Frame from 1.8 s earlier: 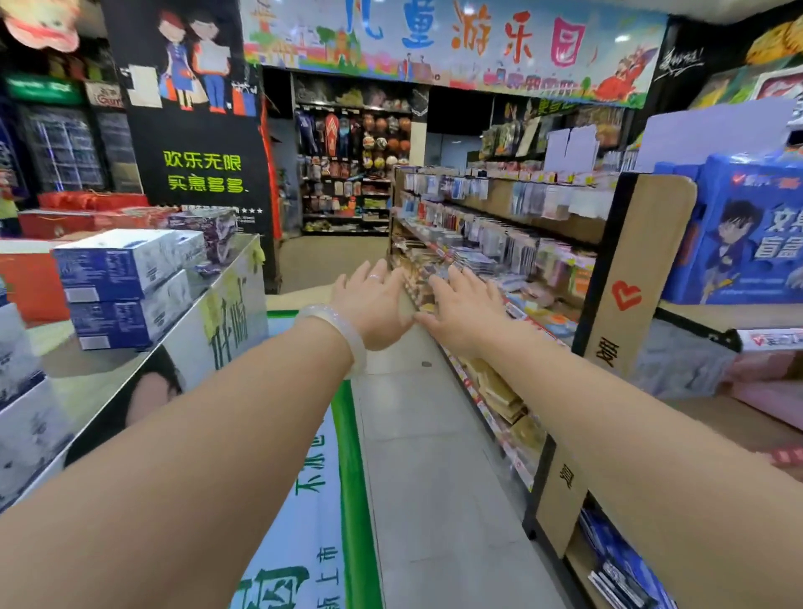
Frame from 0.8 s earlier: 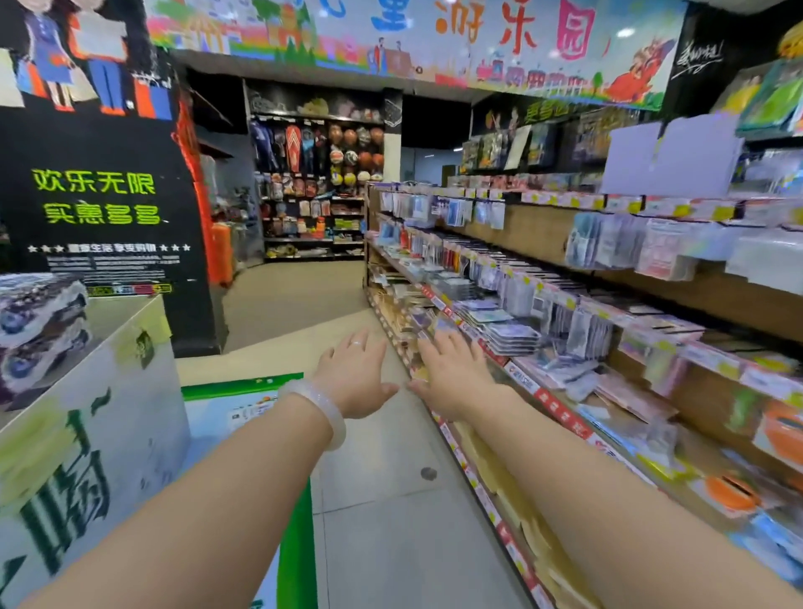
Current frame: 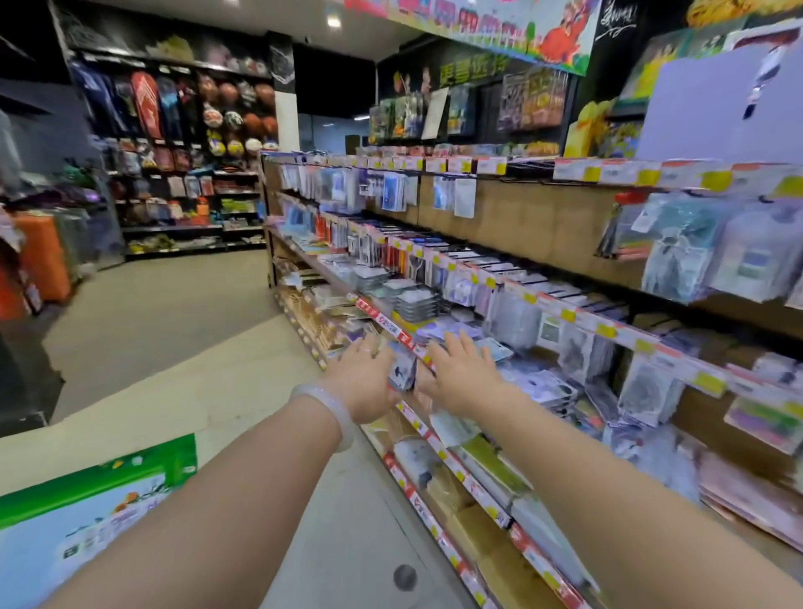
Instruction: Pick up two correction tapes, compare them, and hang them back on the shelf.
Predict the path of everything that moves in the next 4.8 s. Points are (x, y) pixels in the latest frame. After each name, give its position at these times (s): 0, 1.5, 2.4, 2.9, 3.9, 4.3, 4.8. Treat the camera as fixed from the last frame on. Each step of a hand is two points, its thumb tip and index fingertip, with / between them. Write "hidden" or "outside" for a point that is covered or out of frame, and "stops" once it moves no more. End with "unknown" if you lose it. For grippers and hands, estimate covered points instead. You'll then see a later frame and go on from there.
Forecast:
white correction tape pack: hidden hidden (372, 267) (373, 268) (372, 268) (362, 265) (334, 248)
white correction tape pack: hidden hidden (362, 266) (366, 271) (356, 264) (344, 262) (325, 248)
left hand: (405, 388)/(392, 342) (335, 255)/(336, 251) (361, 264)/(363, 266) (365, 271)/(363, 275) (356, 267)/(353, 267) (338, 267)/(344, 266) (318, 254)/(322, 251)
right hand: (413, 375)/(428, 336) (344, 260)/(355, 255) (363, 267)/(384, 269) (363, 269)/(383, 275) (363, 270)/(381, 278) (352, 269)/(368, 276) (323, 256)/(337, 259)

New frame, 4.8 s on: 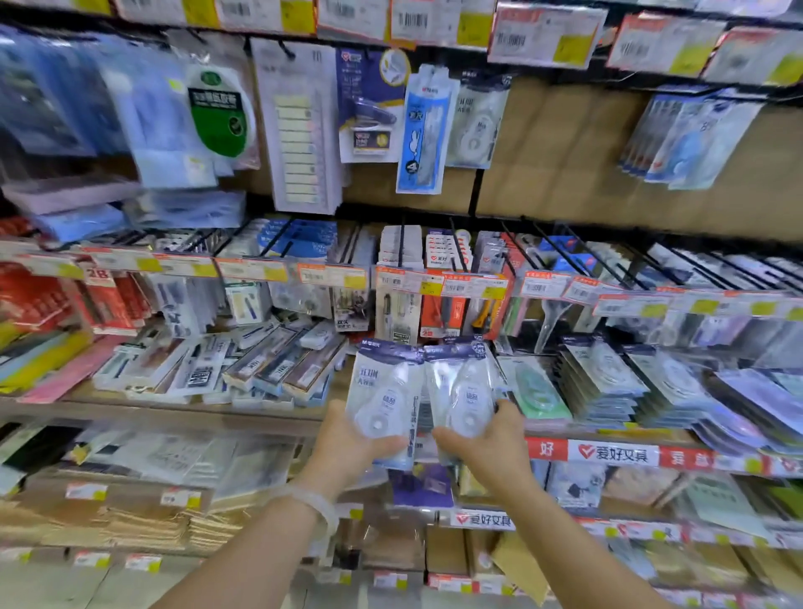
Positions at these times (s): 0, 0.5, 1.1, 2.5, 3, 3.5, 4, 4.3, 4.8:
white correction tape pack: (459, 390) (496, 302) (507, 221) (511, 131) (506, 136) (504, 123) hidden hidden hidden
white correction tape pack: (384, 402) (409, 285) (417, 210) (428, 166) (423, 157) (453, 169) (517, 140) (523, 124) (521, 127)
left hand: (407, 443)/(366, 413) (421, 323)/(388, 295) (422, 237)/(401, 226) (428, 199)/(413, 186) (423, 190)/(403, 176) (449, 203)/(434, 189) (505, 184)/(494, 167) (501, 161)/(488, 147) (499, 168)/(499, 141)
right hand: (432, 434)/(475, 413) (452, 346)/(504, 314) (465, 259)/(517, 229) (467, 164)/(547, 128) (464, 163)/(540, 137) (467, 177)/(478, 171) (518, 169)/(534, 159) (525, 142)/(542, 133) (520, 149)/(535, 138)

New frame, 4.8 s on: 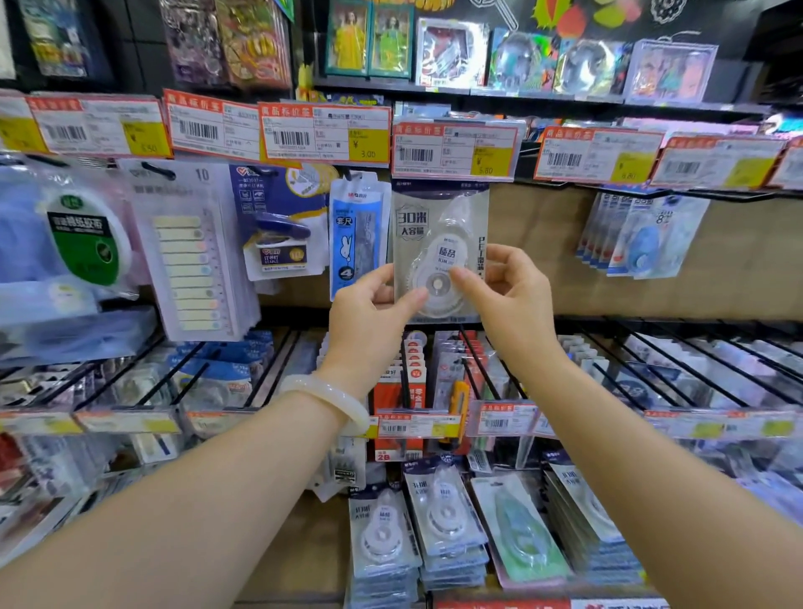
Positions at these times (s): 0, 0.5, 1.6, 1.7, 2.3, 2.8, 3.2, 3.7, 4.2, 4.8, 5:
white correction tape pack: (444, 505) (444, 505) (444, 505) (444, 505) (444, 505) (438, 493) (439, 495) (451, 517) (409, 567) (399, 475) (434, 411)
white correction tape pack: (381, 530) (381, 530) (381, 530) (381, 530) (381, 530) (385, 520) (384, 523) (365, 558) (324, 602) (298, 470) (333, 393)
left hand: (427, 288)/(423, 258) (418, 287)/(406, 264) (384, 449)/(382, 407) (370, 503)/(371, 466) (388, 538)/(360, 522) (412, 523)/(348, 505) (422, 539)/(385, 550) (381, 588)/(360, 584) outside/(299, 606) (328, 566)/(271, 478) (358, 457)/(305, 398)
right hand: (451, 265)/(471, 248) (449, 264)/(465, 251) (424, 438)/(422, 403) (417, 491)/(417, 468) (437, 538)/(451, 496) (415, 512)/(468, 495) (420, 514)/(469, 504) (433, 533)/(486, 508) outside/(427, 580) (365, 516)/(433, 439) (410, 432)/(472, 372)

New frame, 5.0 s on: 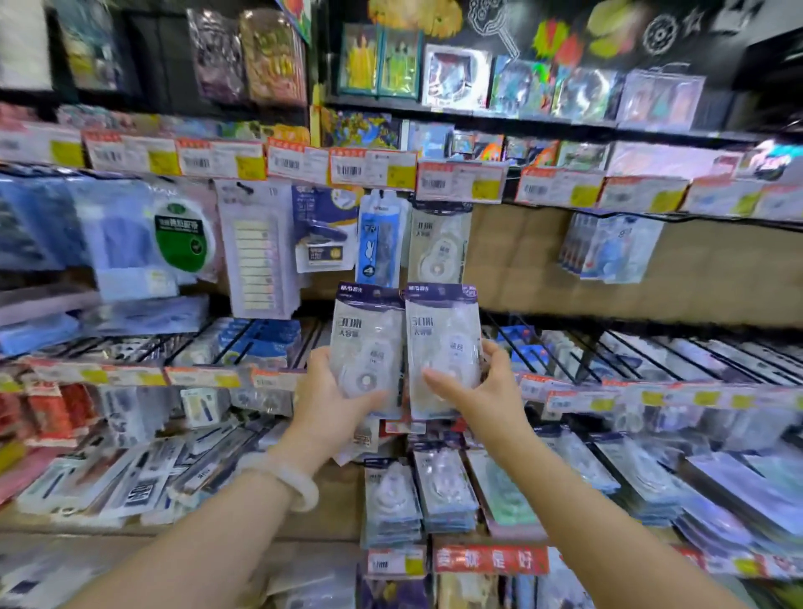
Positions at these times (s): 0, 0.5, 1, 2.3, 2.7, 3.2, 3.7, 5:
white correction tape pack: (443, 350) (461, 274) (451, 249) (446, 246) (442, 240) (438, 234) (438, 234) hidden
white correction tape pack: (368, 350) (378, 283) (380, 274) (380, 278) (381, 280) (405, 284) (444, 306) (444, 253)
left hand: (386, 395)/(347, 354) (383, 308)/(358, 288) (390, 294)/(364, 276) (384, 298)/(360, 277) (385, 300)/(365, 281) (411, 304)/(388, 284) (443, 327)/(430, 303) (442, 271)/(427, 247)
right hand: (424, 373)/(469, 336) (454, 290)/(488, 267) (441, 264)/(476, 240) (450, 258)/(471, 242) (446, 252)/(464, 238) (457, 252)/(459, 265) (448, 314)/(456, 311) (451, 257)/(455, 252)

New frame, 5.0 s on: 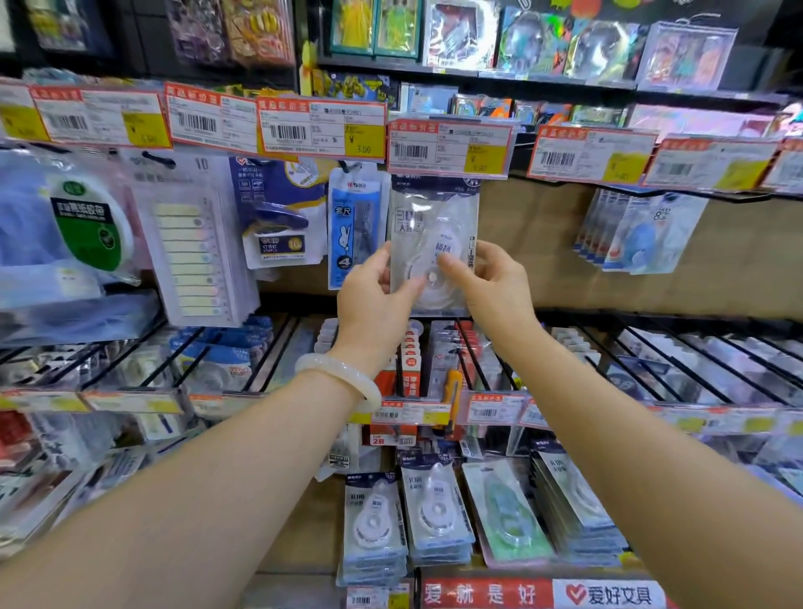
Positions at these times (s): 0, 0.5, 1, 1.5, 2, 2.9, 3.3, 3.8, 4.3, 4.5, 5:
white correction tape pack: (433, 245) (427, 233) (424, 229) (420, 242) stops
white correction tape pack: (435, 500) (435, 500) (435, 500) (435, 500) (435, 500) (435, 500) (431, 494) (430, 493) (437, 502) (432, 517) (396, 548)
white correction tape pack: (374, 516) (374, 516) (374, 516) (374, 516) (374, 516) (374, 516) (375, 511) (373, 507) (351, 527) (348, 551) (315, 579)
left hand: (429, 270)/(410, 237) (420, 253)/(397, 223) (421, 251)/(401, 228) (401, 341)/(395, 269) (357, 524)/(370, 453) (384, 531)/(364, 507) (394, 524)/(365, 526) (407, 515)/(361, 526) (372, 537)/(351, 540) (368, 581)/(340, 562) outside/(295, 571)
right hand: (441, 251)/(447, 243) (434, 236)/(459, 243) (429, 230)/(453, 242) (425, 339)/(435, 287) (401, 512)/(407, 467) (420, 506)/(443, 477) (408, 508)/(456, 491) (409, 509)/(458, 488) (418, 524)/(459, 496) (413, 543)/(459, 506) (357, 588)/(415, 542)

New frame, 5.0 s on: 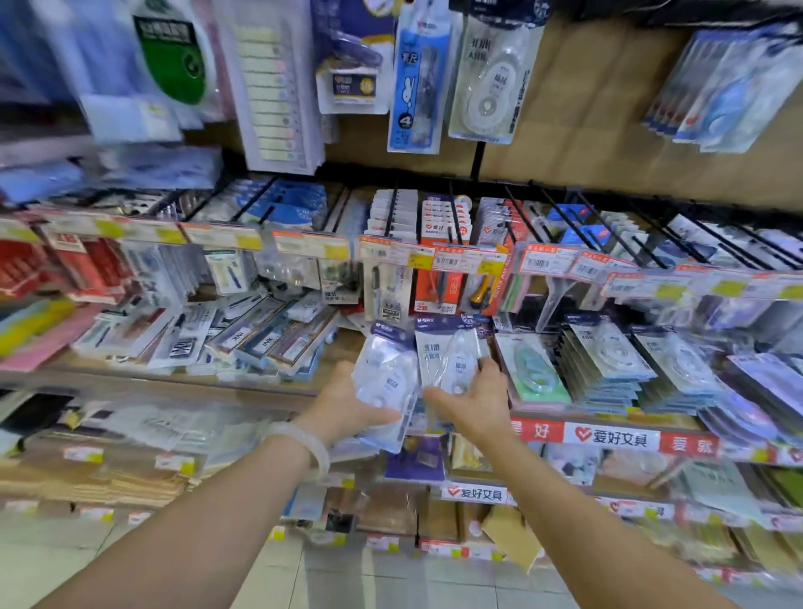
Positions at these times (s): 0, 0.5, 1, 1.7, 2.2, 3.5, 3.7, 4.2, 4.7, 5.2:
white correction tape pack: (450, 365) (476, 282) (550, 118) (535, 67) (529, 67) (534, 10) (534, 10) hidden hidden hidden
white correction tape pack: (384, 383) (398, 286) (439, 148) (427, 127) (424, 129) (460, 139) (484, 132) (519, 73) (519, 77) (507, 85)
left hand: (397, 413)/(367, 378) (410, 326)/(379, 287) (444, 174)/(417, 142) (435, 149)/(406, 120) (429, 152)/(400, 122) (466, 161)/(443, 135) (483, 156)/(472, 122) (506, 101)/(491, 48) (514, 107)/(484, 61) (496, 116)/(452, 65)
right hand: (419, 389)/(461, 372) (433, 306)/(491, 274) (501, 159)/(555, 126) (483, 111)/(567, 59) (479, 105)/(561, 66) (460, 157)/(482, 141) (486, 150)/(512, 129) (525, 82)/(560, 49) (526, 94)/(558, 55) (510, 103)/(551, 66)

